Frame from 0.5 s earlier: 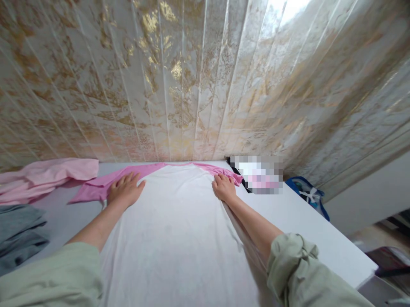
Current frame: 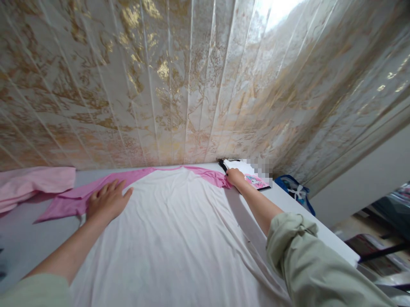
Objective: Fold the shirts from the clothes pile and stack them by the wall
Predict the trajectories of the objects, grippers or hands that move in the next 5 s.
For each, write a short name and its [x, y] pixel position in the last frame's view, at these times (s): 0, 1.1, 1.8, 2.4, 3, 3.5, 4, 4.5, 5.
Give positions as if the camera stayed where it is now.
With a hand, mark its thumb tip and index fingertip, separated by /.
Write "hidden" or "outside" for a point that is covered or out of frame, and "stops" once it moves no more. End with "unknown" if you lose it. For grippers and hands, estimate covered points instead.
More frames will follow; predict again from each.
white T-shirt with pink sleeves: [165, 232] [165, 229] [165, 232] [168, 229] [168, 228] [168, 224] [166, 221] [164, 232] [164, 232]
right hand: [228, 176]/[227, 175] [217, 170]/[216, 165] [207, 195]/[209, 185] [230, 176]/[232, 178] [236, 172]/[239, 169] [234, 163]/[231, 163] [198, 173]/[196, 172] [202, 180]/[203, 174] [203, 182]/[206, 175]

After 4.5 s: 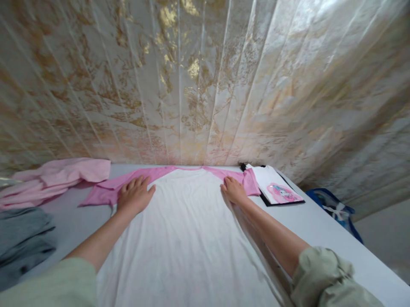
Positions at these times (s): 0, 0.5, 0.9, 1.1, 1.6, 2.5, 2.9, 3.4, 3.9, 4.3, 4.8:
white T-shirt with pink sleeves: [183, 232] [183, 232] [182, 239] [182, 239] [184, 241] [189, 243] [188, 244] [183, 242] [183, 236] [183, 236] [179, 232]
left hand: [153, 187]/[148, 178] [154, 187]/[150, 179] [124, 185]/[126, 175] [112, 183]/[111, 181] [118, 189]/[113, 185] [154, 175]/[153, 179] [137, 188]/[136, 191] [117, 204]/[117, 206] [155, 184]/[151, 175] [143, 182]/[139, 173] [143, 181]/[138, 174]
right hand: [222, 184]/[223, 178] [223, 186]/[226, 179] [223, 186]/[226, 179] [223, 187]/[226, 179] [224, 187]/[226, 179] [224, 186]/[227, 179] [224, 186]/[226, 180] [222, 187]/[224, 179] [219, 187]/[221, 178] [218, 181]/[220, 174] [243, 181]/[243, 180]

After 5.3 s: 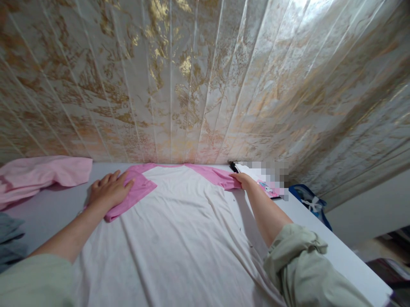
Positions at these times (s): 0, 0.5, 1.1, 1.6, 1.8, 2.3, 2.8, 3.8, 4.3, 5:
white T-shirt with pink sleeves: [169, 230] [170, 230] [165, 231] [165, 230] [166, 231] [172, 237] [172, 237] [172, 237] [172, 237] [169, 267]

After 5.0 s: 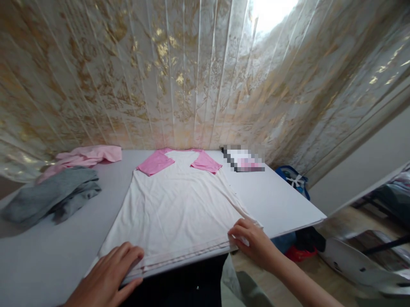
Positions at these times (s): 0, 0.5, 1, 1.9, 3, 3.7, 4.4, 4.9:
right hand: [235, 237]/[230, 239] [241, 248]/[229, 243] [251, 210]/[248, 210] [245, 197]/[242, 198] [221, 179]/[222, 176] [222, 185]/[224, 178] [223, 184]/[225, 177] [235, 206]/[234, 195]

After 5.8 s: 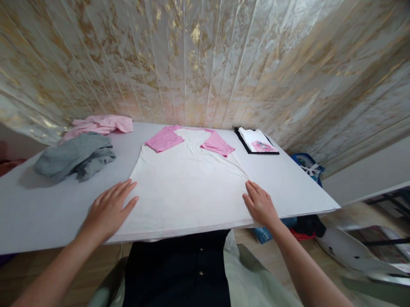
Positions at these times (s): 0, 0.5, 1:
left hand: [135, 198]/[135, 185] [133, 198]/[133, 185] [122, 193]/[120, 192]

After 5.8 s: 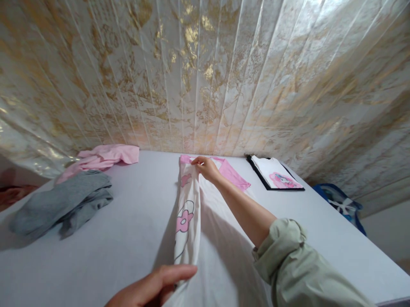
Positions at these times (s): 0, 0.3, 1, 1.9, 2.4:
white T-shirt with pink sleeves: [215, 229] [216, 229] [213, 231] [206, 230] [200, 233]
right hand: [199, 167]/[192, 165] [210, 179]/[204, 180] [190, 185]/[184, 183] [184, 180]/[182, 176] [184, 179]/[182, 176]

